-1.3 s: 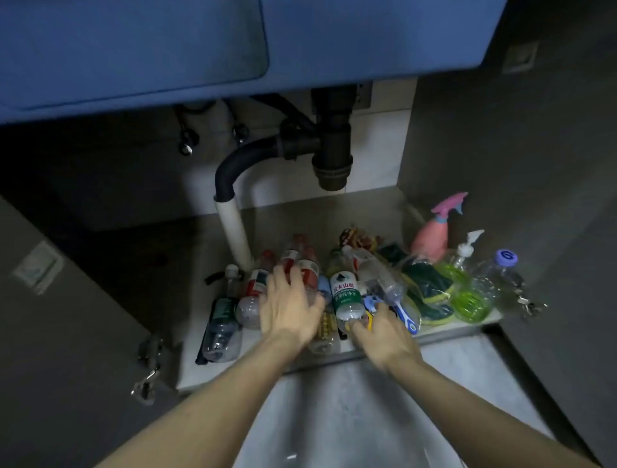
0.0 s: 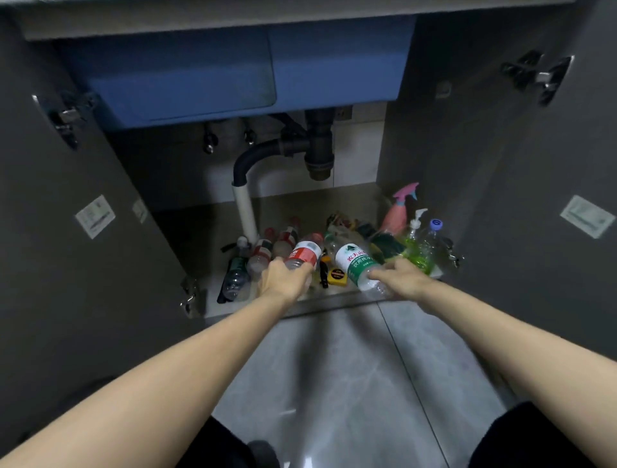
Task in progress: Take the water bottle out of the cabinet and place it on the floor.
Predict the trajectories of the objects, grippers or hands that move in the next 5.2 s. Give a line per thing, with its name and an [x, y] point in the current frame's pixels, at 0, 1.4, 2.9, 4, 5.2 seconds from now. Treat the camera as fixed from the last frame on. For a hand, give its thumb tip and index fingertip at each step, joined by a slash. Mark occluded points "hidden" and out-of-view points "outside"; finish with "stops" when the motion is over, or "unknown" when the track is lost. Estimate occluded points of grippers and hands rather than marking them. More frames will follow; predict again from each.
red-label water bottle with red cap: [303, 256] [297, 369] stops
green-label water bottle with green cap: [355, 262] [351, 345] stops
red-label water bottle with picture panel: [260, 255] [260, 255] [277, 253] [325, 342] [325, 342]
clear bottle with light blue label: [307, 259] [307, 259] [384, 280] [393, 353] [398, 358]
left hand: [311, 262]/[293, 267] [272, 314]/[271, 311] [278, 230]/[249, 221] [298, 356]/[278, 352] [245, 278]/[226, 266]
right hand: [366, 273]/[374, 280] [329, 286]/[327, 287] [402, 260]/[429, 248] [386, 335]/[402, 337] [264, 242]/[292, 221]

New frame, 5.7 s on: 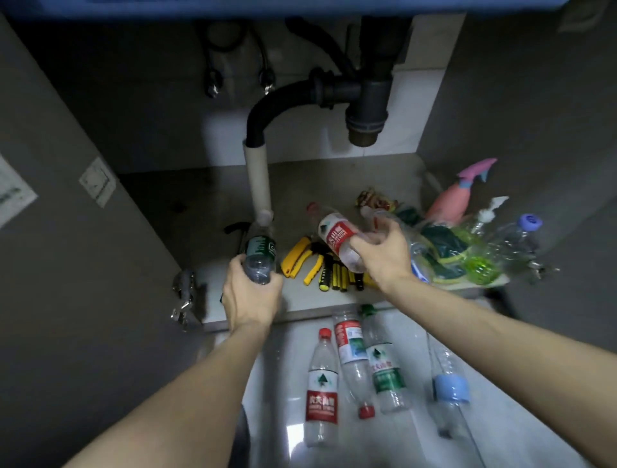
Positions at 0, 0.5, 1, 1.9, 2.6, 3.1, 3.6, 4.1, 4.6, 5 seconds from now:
dark green-label bottle with white cap: [260, 251] [299, 362] [294, 386] [294, 372] [294, 390] stops
red-label water bottle with red cap: [338, 234] [458, 337] [435, 369] [404, 354] [411, 367] stops
clear bottle with white and orange label: [390, 224] [390, 224] [390, 224] [390, 224] [390, 230] [378, 266] [368, 396] [372, 454] stops
yellow utility knife: [294, 255] [294, 255] [294, 255] [294, 255] [294, 255] [294, 255] [294, 255] [294, 255] [294, 255] [303, 245]
left hand: [274, 273]/[249, 258] [296, 373]/[273, 368] [307, 404]/[271, 393] [296, 398]/[281, 399] [308, 340]/[305, 334] [335, 313]/[333, 269] [349, 439]/[338, 382] outside/[348, 431] [337, 324]/[332, 317] [301, 256]/[292, 247]
right hand: [348, 237]/[376, 219] [494, 326]/[475, 340] [438, 374]/[454, 370] [417, 358]/[411, 364] [391, 243]/[417, 236] [412, 282]/[418, 262] [397, 343]/[394, 327] [387, 293]/[388, 270] [382, 289]/[379, 259] [372, 285]/[374, 258]

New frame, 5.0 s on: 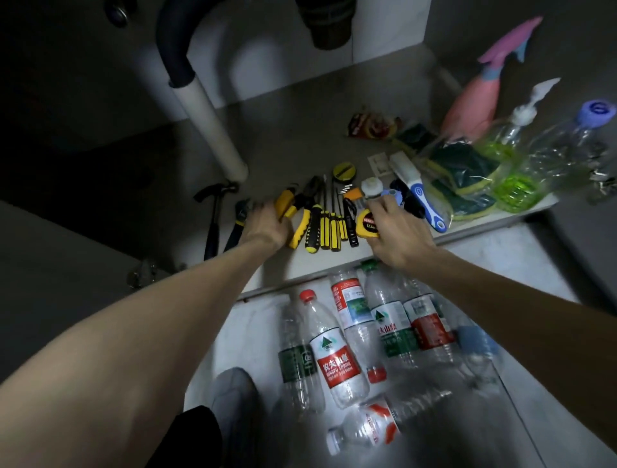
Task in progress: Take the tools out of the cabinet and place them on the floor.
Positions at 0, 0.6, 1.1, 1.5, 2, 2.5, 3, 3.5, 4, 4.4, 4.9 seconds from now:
yellow utility knife: [284, 201] [279, 233] outside outside outside outside stops
yellow tape measure: [367, 223] [393, 266] outside outside outside stops
claw hammer with black handle: [214, 220] [214, 220] [214, 220] [214, 220] [214, 220] [214, 220] [220, 227] [215, 228] [246, 249] [340, 395] outside
adjustable wrench with black handle: [237, 227] [237, 227] [237, 227] [237, 227] [237, 227] [237, 227] [237, 236] [259, 248] [337, 281] [471, 448] outside
left hand: [284, 215]/[274, 205] [282, 248]/[269, 248] outside outside [303, 466]/[303, 463] [230, 258]/[230, 255] [226, 255]/[214, 258] [210, 258]/[211, 263] [252, 284]/[253, 303] [344, 459]/outside outside
right hand: [373, 237]/[372, 202] [377, 282]/[400, 258] outside outside outside [306, 250]/[303, 244] [229, 230]/[250, 232] [242, 249]/[257, 239] [315, 291]/[324, 276] [438, 445]/outside outside

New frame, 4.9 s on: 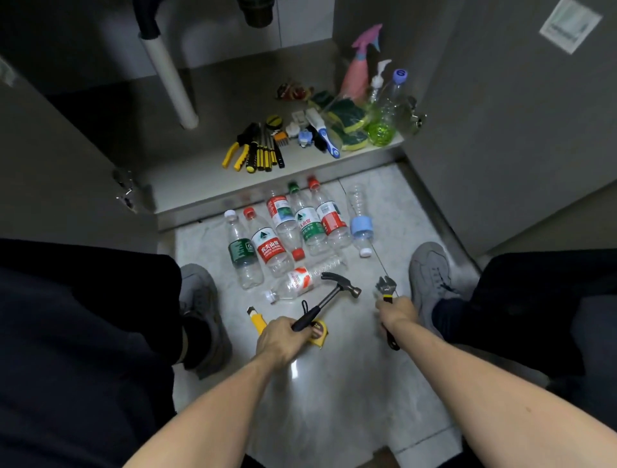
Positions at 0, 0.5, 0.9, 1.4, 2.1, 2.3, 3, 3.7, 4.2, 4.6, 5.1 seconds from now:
adjustable wrench with black handle: [389, 313] [378, 321] [381, 313] [363, 299] [360, 293] stops
yellow-handled pliers: [241, 148] [241, 148] [241, 148] [241, 148] [241, 148] [244, 143] [200, 169] [214, 242] [228, 255] stops
screwdriver with black and yellow grip: [253, 154] [253, 154] [253, 154] [253, 154] [253, 154] [253, 154] [253, 162] [243, 151] [304, 229] [358, 306] [380, 297]
left hand: [309, 329]/[298, 343] [302, 320]/[293, 327] [296, 318]/[295, 309] [293, 312]/[297, 310] [244, 180]/[242, 180] [240, 159]/[237, 145] [207, 178]/[192, 178] [224, 249]/[210, 254] [230, 257]/[216, 260] [257, 238]/[254, 237] [287, 216]/[285, 216]
right hand: [379, 304]/[381, 313] [374, 319]/[375, 323] [378, 312]/[378, 311] [366, 312]/[367, 311] [299, 169]/[300, 177] [282, 152]/[282, 159] [242, 159]/[255, 150] [240, 155]/[246, 146] [295, 230]/[302, 234] [352, 305]/[360, 301] [385, 294]/[388, 294]

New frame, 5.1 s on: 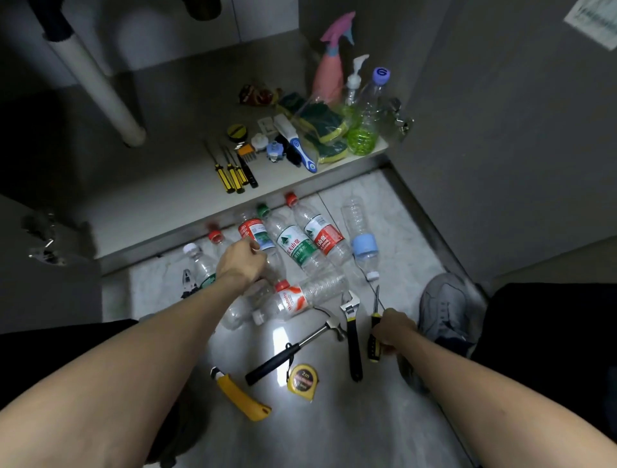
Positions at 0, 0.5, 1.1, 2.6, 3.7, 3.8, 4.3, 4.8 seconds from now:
long yellow-handled screwdriver: [221, 173] [221, 173] [209, 176] [278, 273] [378, 227] [395, 229] [377, 258] [367, 278]
long yellow-handled screwdriver: [233, 173] [233, 173] [233, 173] [409, 254] [408, 284] [408, 285] [407, 282] [400, 296]
left hand: [260, 250]/[258, 249] [226, 197]/[224, 200] [220, 177]/[207, 189] [279, 282]/[281, 290] [372, 239]/[367, 241] [392, 239]/[385, 243] [362, 268]/[365, 259] [326, 244]/[334, 244]
right hand: [381, 328]/[383, 326] [315, 210]/[322, 217] [254, 167]/[251, 172] [395, 226]/[391, 229] [396, 291]/[402, 291] [396, 291]/[402, 294] [398, 290]/[400, 288] [370, 225]/[369, 228]

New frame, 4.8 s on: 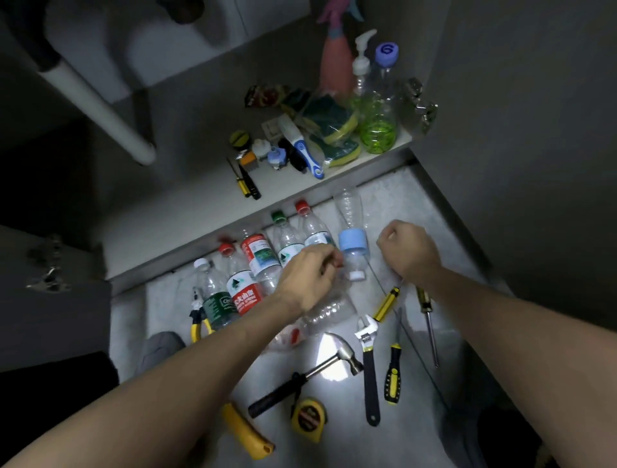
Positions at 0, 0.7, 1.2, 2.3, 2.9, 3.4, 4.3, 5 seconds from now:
small yellow-handled screwdriver: [240, 181] [237, 178] [218, 188] [269, 383] [272, 371] [259, 372] stops
black voltage tester pen: [250, 182] [250, 182] [248, 179] [331, 430] outside outside stops
small round blue plastic fitting: [277, 157] [277, 157] [277, 157] [277, 157] [277, 157] [277, 157] [289, 155] [334, 325]
small round white plastic fitting: [261, 149] [261, 149] [261, 149] [261, 149] [261, 149] [261, 149] [265, 148] [262, 286]
left hand: [328, 265]/[338, 265] [236, 170]/[234, 180] [216, 194]/[214, 198] [252, 386]/[249, 382] [261, 393]/[258, 396] [217, 261]/[219, 269] [264, 152]/[267, 143] [265, 295]/[258, 279]
right hand: [385, 239]/[384, 242] [261, 185]/[263, 175] [242, 189]/[258, 178] [338, 445]/[350, 456] outside [291, 263]/[294, 275] [281, 163]/[285, 141] [325, 342]/[330, 329]

